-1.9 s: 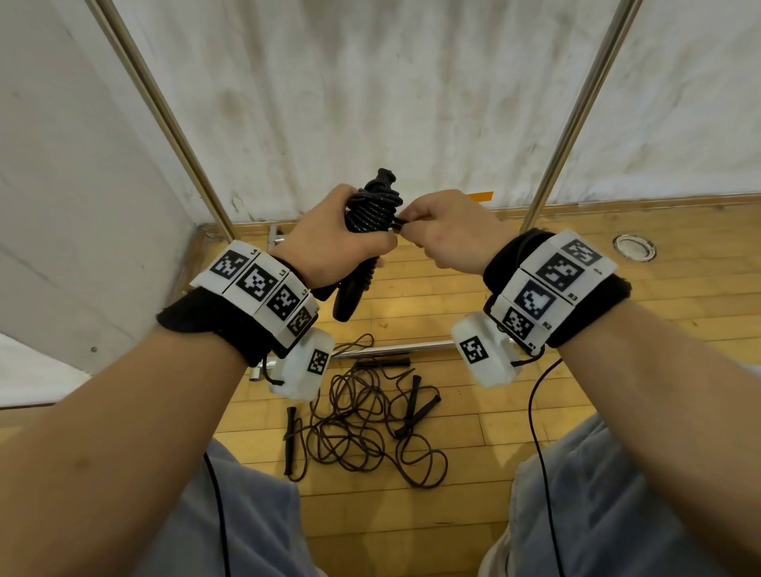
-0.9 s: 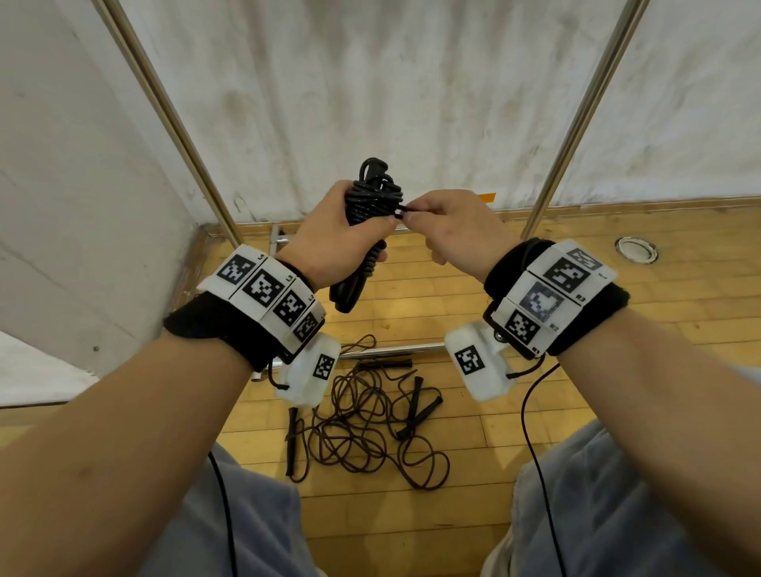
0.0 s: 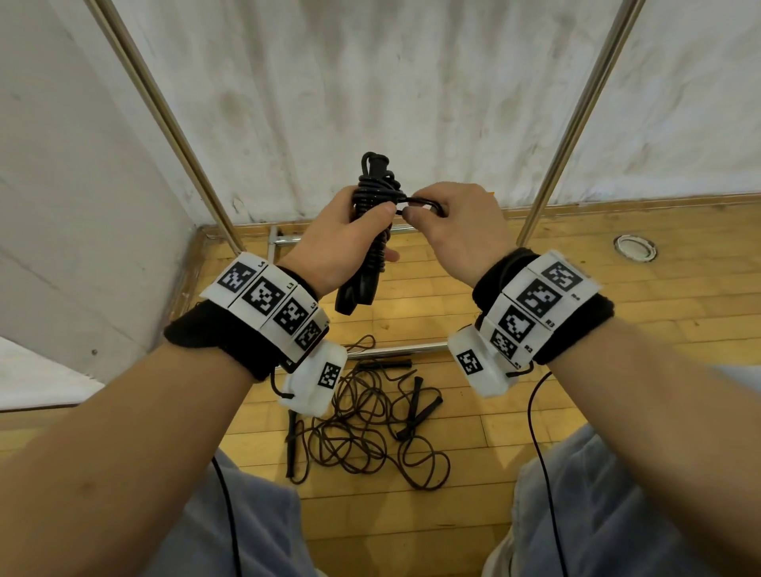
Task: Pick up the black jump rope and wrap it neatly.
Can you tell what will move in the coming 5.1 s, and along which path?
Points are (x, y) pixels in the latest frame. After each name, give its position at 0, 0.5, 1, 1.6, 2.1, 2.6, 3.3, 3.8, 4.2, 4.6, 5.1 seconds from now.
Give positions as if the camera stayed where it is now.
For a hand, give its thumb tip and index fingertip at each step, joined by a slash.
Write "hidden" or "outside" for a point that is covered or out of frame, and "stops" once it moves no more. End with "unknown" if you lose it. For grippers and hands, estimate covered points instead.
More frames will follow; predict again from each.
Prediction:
left hand: (392, 203)/(388, 197) (387, 199)/(374, 202) (374, 192)/(374, 199) (404, 227)/(398, 218) (398, 234)/(393, 220) (390, 229)/(400, 218) (383, 231)/(392, 211) (396, 228)/(404, 217) (389, 232)/(400, 215) (392, 224)/(400, 213) (394, 229)/(402, 210)
right hand: (405, 201)/(403, 203) (396, 211)/(397, 221) (398, 221)/(392, 237) (393, 210)/(391, 234) (397, 224)/(403, 217) (402, 230)/(418, 237) (400, 229)/(404, 226) (403, 235)/(421, 234) (405, 234)/(406, 228) (406, 234)/(418, 232) (402, 237)/(409, 235)

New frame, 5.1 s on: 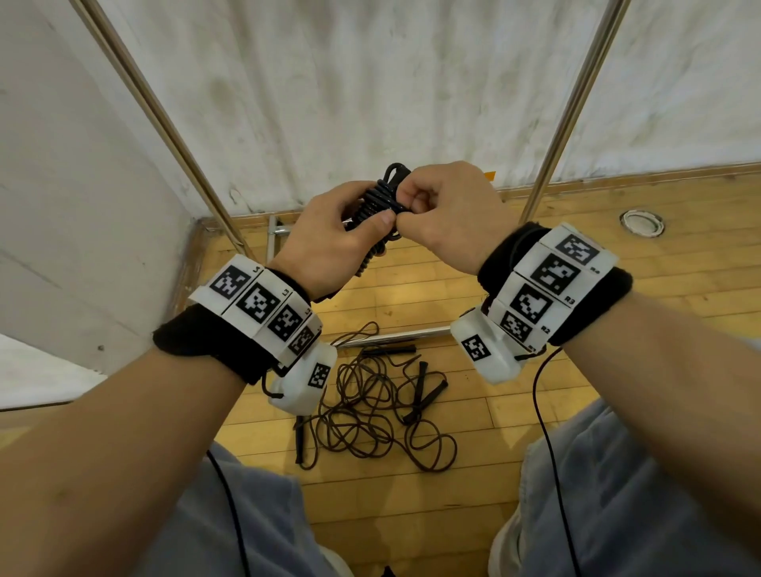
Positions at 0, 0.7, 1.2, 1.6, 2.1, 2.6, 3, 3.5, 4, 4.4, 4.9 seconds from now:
black jump rope: (376, 215) (383, 218) (385, 207) (377, 192) (366, 177) (380, 192) (390, 196) (373, 186) (370, 178) (366, 200) (372, 220)
left hand: (389, 212)/(397, 192) (378, 171)/(378, 200) (385, 165)/(382, 192) (372, 167)/(373, 176) (371, 161)/(360, 157) (392, 196)/(369, 165) (405, 193)/(382, 164) (404, 180)/(365, 154) (390, 175)/(357, 150) (404, 179)/(379, 173) (402, 192)/(400, 192)
right hand: (397, 221)/(404, 218) (388, 214)/(398, 201) (396, 200)/(407, 203) (394, 189)/(396, 185) (398, 175)/(386, 180) (399, 194)/(405, 199) (423, 192)/(431, 195) (410, 176)/(399, 190) (402, 162)/(394, 182) (402, 192)/(390, 199) (423, 175)/(417, 197)

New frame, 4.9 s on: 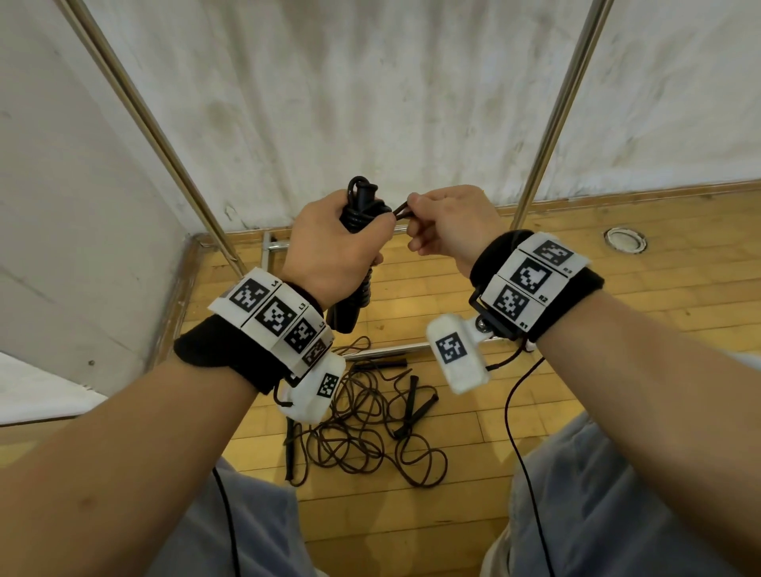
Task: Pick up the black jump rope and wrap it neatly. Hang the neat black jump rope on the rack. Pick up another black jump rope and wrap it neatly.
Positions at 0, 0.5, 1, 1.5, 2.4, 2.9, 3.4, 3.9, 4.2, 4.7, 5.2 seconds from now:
black jump rope: (359, 238) (356, 245) (358, 261) (403, 242) outside outside outside hidden hidden hidden hidden
black jump rope: (351, 428) (351, 428) (351, 428) (351, 428) (351, 428) (351, 428) (351, 428) (351, 428) (351, 428) (365, 417) (354, 369)
left hand: (387, 211)/(385, 211) (390, 233)/(380, 233) (381, 230)/(373, 216) (401, 186)/(403, 191) unknown
right hand: (407, 196)/(402, 216) (409, 192)/(399, 218) (394, 188)/(384, 205) (409, 149)/(396, 158) unknown

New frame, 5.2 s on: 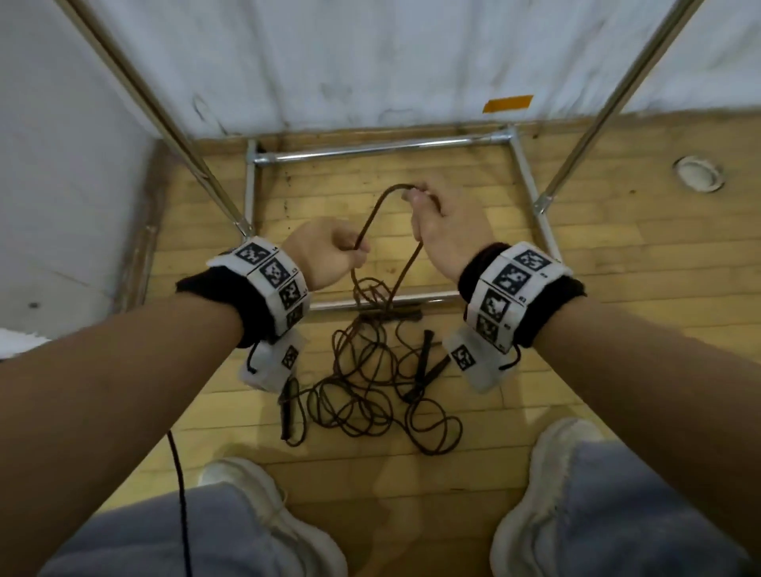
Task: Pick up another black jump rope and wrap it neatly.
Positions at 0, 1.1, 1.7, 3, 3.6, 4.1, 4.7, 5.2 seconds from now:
black jump rope: (366, 345) (384, 277) (420, 280) (436, 142) (476, 157) (443, 171) (393, 200) (407, 231)
left hand: (369, 253)/(372, 254) (395, 40)/(399, 53) (441, 194)/(446, 220) (339, 215)/(343, 219) (398, 179)/(382, 79) (453, 152)/(460, 165) (361, 19)/(374, 74) outside/(334, 81)
right hand: (411, 186)/(398, 195) (399, 190)/(414, 211) outside outside outside outside (390, 65)/(380, 118) (393, 162)/(396, 209)

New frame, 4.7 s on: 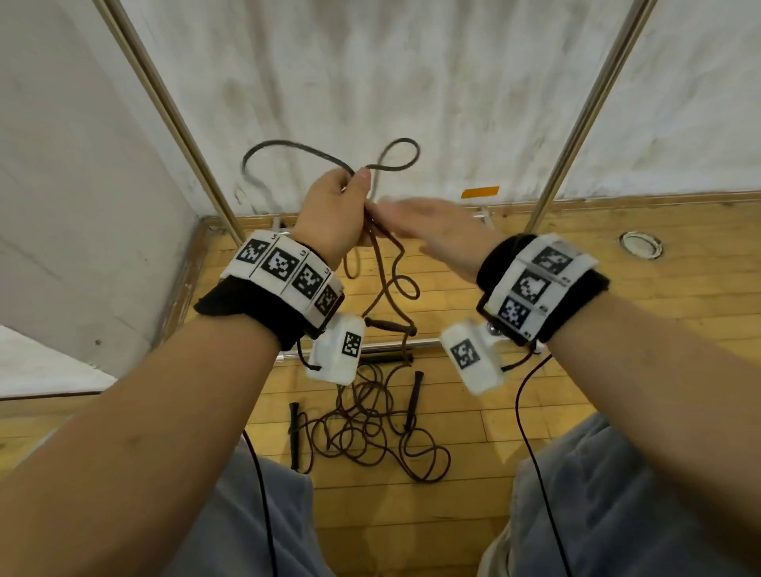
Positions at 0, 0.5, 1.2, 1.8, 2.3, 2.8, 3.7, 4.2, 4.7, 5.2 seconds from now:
black jump rope: (378, 256) (389, 274) (407, 268) (392, 272) (405, 265) (409, 276) (371, 298) (362, 283) (381, 296) (353, 285)
left hand: (362, 165)/(369, 190) (335, 145)/(347, 192) (419, 260)/(422, 268) (399, 278)/(402, 262) (417, 271)/(417, 281) (425, 286)/(414, 299) (402, 208)/(394, 227) (351, 177)/(351, 170) (405, 273)/(398, 282) (365, 169)/(372, 194)
right hand: (375, 193)/(373, 211) (381, 235)/(382, 262) (426, 199)/(430, 216) (468, 154)/(469, 170) (490, 132)/(488, 145) (491, 156)/(485, 160) (360, 235)/(358, 261) (382, 209)/(401, 247) (450, 124)/(441, 158) (387, 255)/(378, 241)

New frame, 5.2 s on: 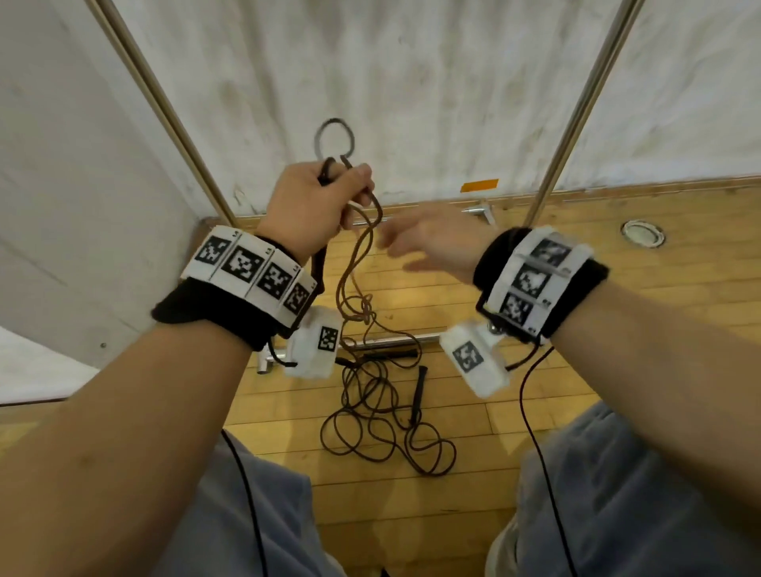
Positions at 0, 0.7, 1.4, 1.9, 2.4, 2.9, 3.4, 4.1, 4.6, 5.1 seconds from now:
black jump rope: (354, 280) (344, 270) (368, 286) (387, 279) (357, 275) (368, 287) (379, 286) (376, 312) (391, 316) (411, 289)
left hand: (362, 163)/(370, 188) (328, 137)/(341, 164) (405, 218)/(386, 239) (405, 217)/(407, 241) (363, 155)/(364, 174) (390, 232)/(391, 236) (385, 215)/(393, 236) (379, 268)/(391, 271) (368, 250)/(371, 239) (372, 217)/(373, 224)
right hand: (387, 249)/(377, 236) (360, 233)/(387, 227) (416, 175)/(411, 203) (470, 134)/(464, 146) (336, 300)/(333, 293) (410, 193)/(397, 208) (393, 221)/(384, 247) (383, 213)/(404, 232) (362, 217)/(385, 255) (403, 143)/(422, 189)

